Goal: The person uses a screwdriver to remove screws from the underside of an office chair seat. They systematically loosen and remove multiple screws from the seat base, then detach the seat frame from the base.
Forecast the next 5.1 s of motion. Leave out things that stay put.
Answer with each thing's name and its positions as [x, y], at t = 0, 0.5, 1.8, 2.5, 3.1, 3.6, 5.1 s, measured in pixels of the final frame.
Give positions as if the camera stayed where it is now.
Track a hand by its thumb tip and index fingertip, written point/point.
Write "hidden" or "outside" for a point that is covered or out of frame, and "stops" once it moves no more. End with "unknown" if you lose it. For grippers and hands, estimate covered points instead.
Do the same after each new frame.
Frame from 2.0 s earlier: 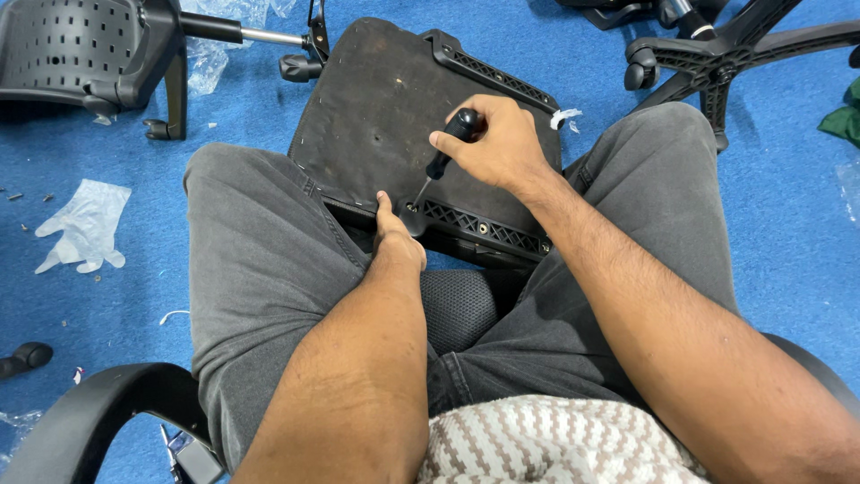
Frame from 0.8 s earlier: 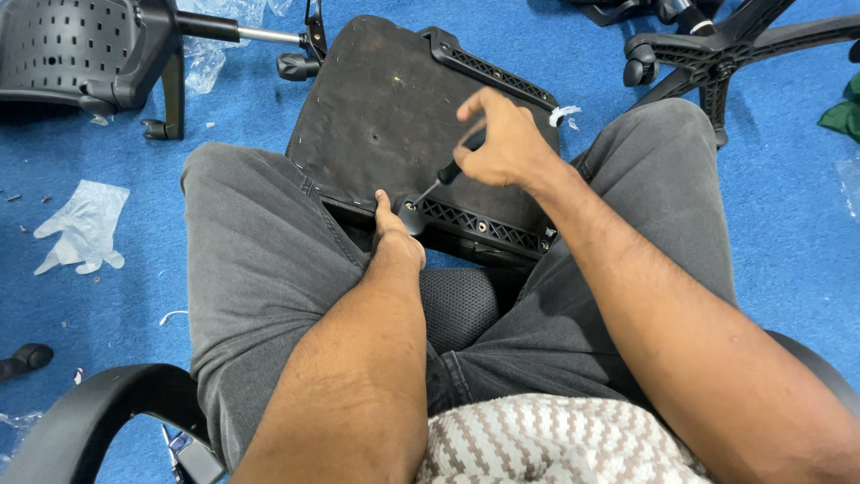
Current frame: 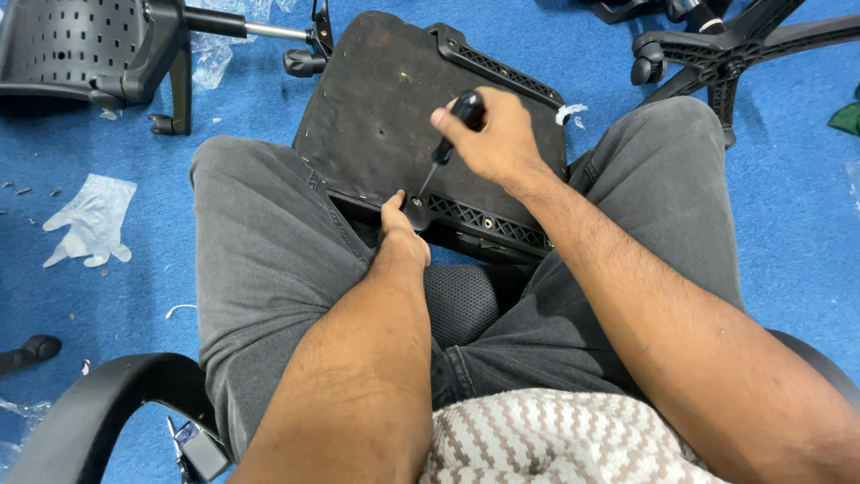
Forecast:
black-handled screwdriver: [447, 142] [473, 159] [450, 179] [432, 182] [448, 154] [459, 145] [453, 165]
left hand: [401, 190]/[412, 216] [396, 198]/[406, 209] [415, 196]/[402, 232] [415, 195]/[413, 227] [413, 202]/[417, 220] [410, 204]/[416, 224] [400, 199]/[413, 228]
right hand: [440, 119]/[453, 122] [465, 103]/[476, 129] [432, 193]/[447, 193] [419, 198]/[433, 195] [430, 146]/[435, 142] [447, 133]/[468, 114] [456, 142]/[471, 111]

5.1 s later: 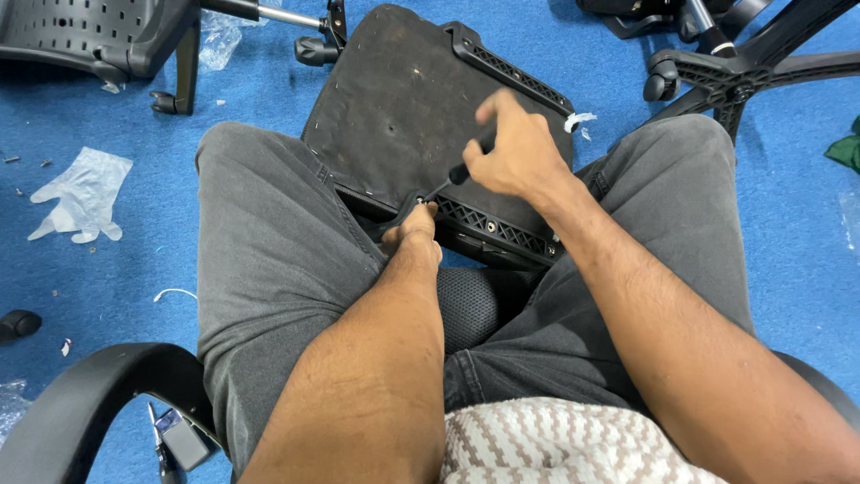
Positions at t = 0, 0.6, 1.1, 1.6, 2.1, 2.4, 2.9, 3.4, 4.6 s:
black-handled screwdriver: [464, 169] [460, 169] [461, 164] [488, 153] [456, 202] [461, 204] [441, 185] [504, 232] [545, 225]
black chair seat with armrests: [433, 133] [433, 132] [433, 131] [437, 135] [440, 127] [443, 129] [441, 127] [446, 130] [450, 100]
left hand: [405, 198]/[414, 228] [401, 197]/[413, 230] [398, 194]/[412, 230] [391, 189]/[410, 229] [401, 193]/[415, 199] [404, 192]/[420, 194] [404, 193]/[417, 207] [431, 189]/[396, 238] [409, 89]/[404, 107]
right hand: [469, 147]/[486, 118] [464, 137]/[483, 132] [460, 140]/[479, 112] [492, 101]/[506, 112] [436, 205]/[440, 205] [427, 196]/[441, 201] [426, 196]/[437, 200] [467, 200]/[472, 208] [543, 157]/[550, 177]

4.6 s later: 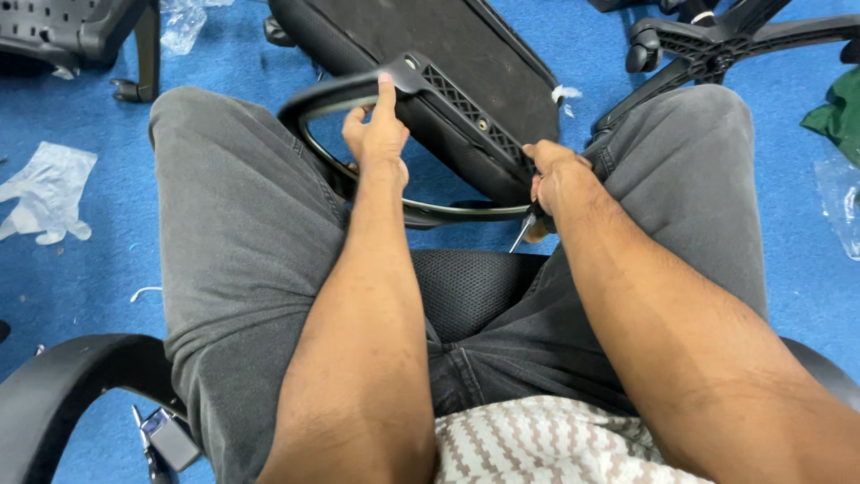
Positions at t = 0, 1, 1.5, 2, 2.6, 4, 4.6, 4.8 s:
black-handled screwdriver: [532, 215] [525, 215] [529, 212] [528, 201] [505, 158] [458, 161] [490, 137] [505, 156]
black chair seat with armrests: [430, 87] [399, 82] [395, 78] [386, 79] [372, 84] [454, 96] [432, 102] [417, 93]
left hand: [386, 77]/[382, 97] [429, 145]/[349, 148] [410, 126]/[384, 145] [441, 139]/[363, 178] [375, 83]/[356, 101] [428, 134]/[356, 111] [405, 122]/[337, 116] [387, 113]/[322, 112]
right hand: [529, 145]/[537, 165] [502, 150]/[506, 180] [511, 144]/[511, 169] [481, 154]/[494, 169] [443, 128]/[451, 137] [404, 165]/[429, 176] [477, 82]/[487, 129] [488, 128]/[495, 154]

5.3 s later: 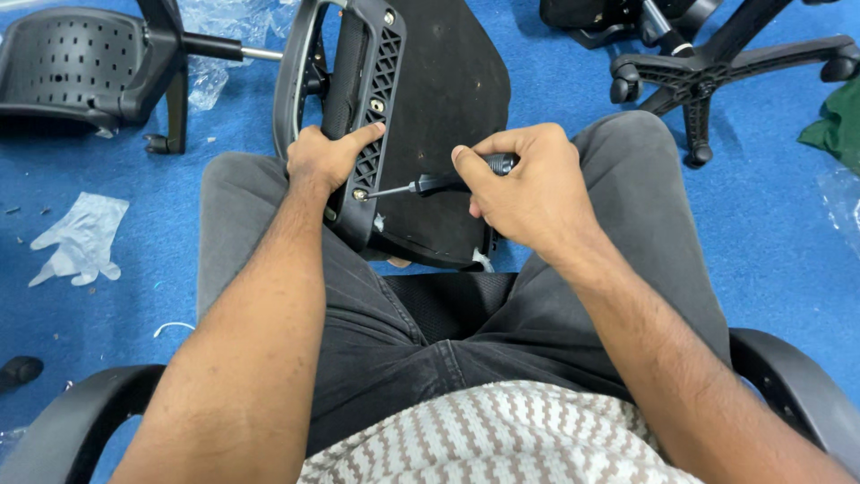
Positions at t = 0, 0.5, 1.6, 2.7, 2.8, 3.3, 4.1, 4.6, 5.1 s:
right hand: [459, 154]/[462, 166] [450, 155]/[455, 166] [421, 179]/[434, 139] [436, 175]/[436, 154] [425, 177]/[434, 141] [445, 164]/[474, 161] [448, 183]/[447, 150] [448, 172]/[451, 140] [465, 167]/[477, 164]

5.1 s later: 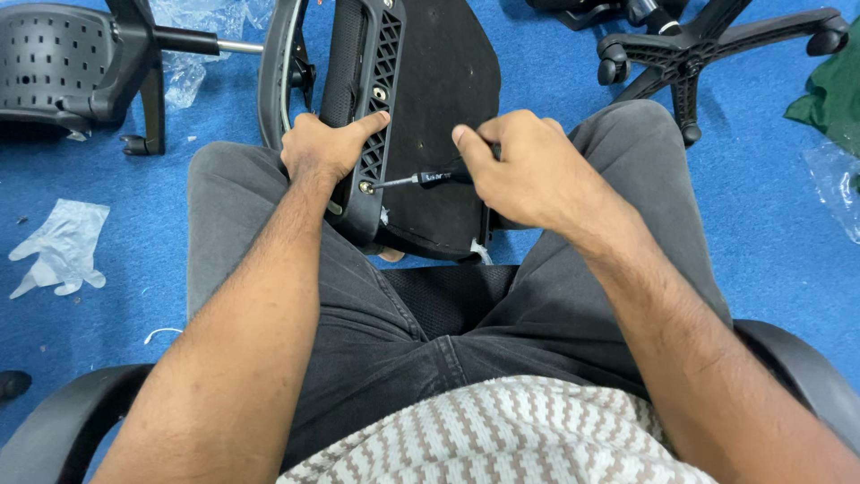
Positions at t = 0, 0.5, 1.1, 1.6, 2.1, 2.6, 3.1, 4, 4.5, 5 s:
black-handled screwdriver: [438, 176] [436, 175] [431, 167] [434, 174] [435, 181] [434, 175] [433, 175] [444, 182] [468, 114] [518, 98]
black chair seat with armrests: [404, 113] [403, 113] [401, 114] [403, 112] [400, 111] [400, 112] [401, 113] [399, 113] [398, 117] [462, 119]
left hand: [383, 121]/[315, 130] [381, 121]/[312, 130] [380, 122]/[313, 131] [381, 120]/[313, 130] [380, 121]/[312, 131] [379, 122]/[312, 133] [379, 123]/[315, 133] [377, 118]/[318, 129] [369, 102]/[326, 131] [460, 147]/[400, 155]
right hand: [463, 158]/[475, 154] [457, 153]/[467, 129] [424, 164]/[448, 117] [438, 159]/[450, 131] [460, 157]/[476, 175] [454, 155]/[478, 138] [452, 163]/[470, 121] [469, 164]/[478, 180] [454, 109]/[453, 122] [466, 88]/[482, 117]

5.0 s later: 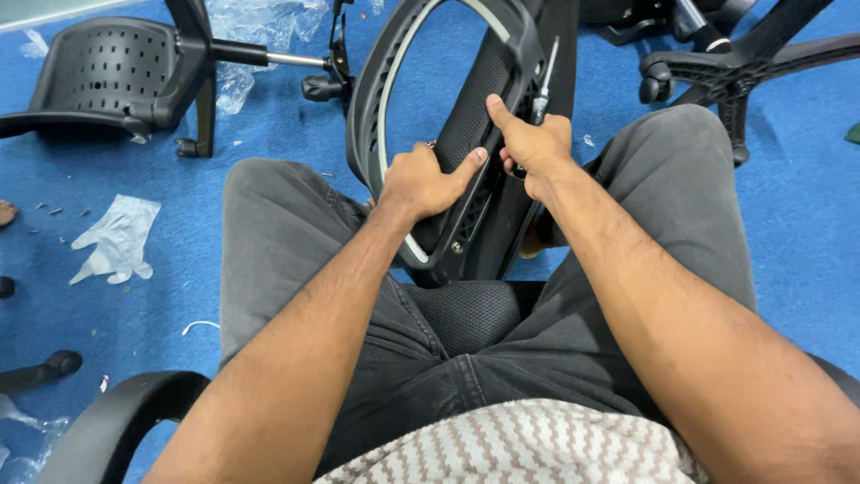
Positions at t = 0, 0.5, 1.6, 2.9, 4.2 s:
black-handled screwdriver: [540, 108] [552, 107] [572, 100] [554, 98] [529, 169]
black chair seat with armrests: [484, 128] [489, 121] [498, 126] [476, 124] [476, 110]
left hand: [481, 155]/[422, 162] [485, 139]/[428, 153] [421, 155]/[408, 185] [413, 142]/[372, 172] [425, 122]/[359, 140]
right hand: [489, 98]/[504, 126] [515, 95]/[521, 123] [536, 89]/[542, 118] [510, 96]/[518, 113] [522, 200]/[518, 201]

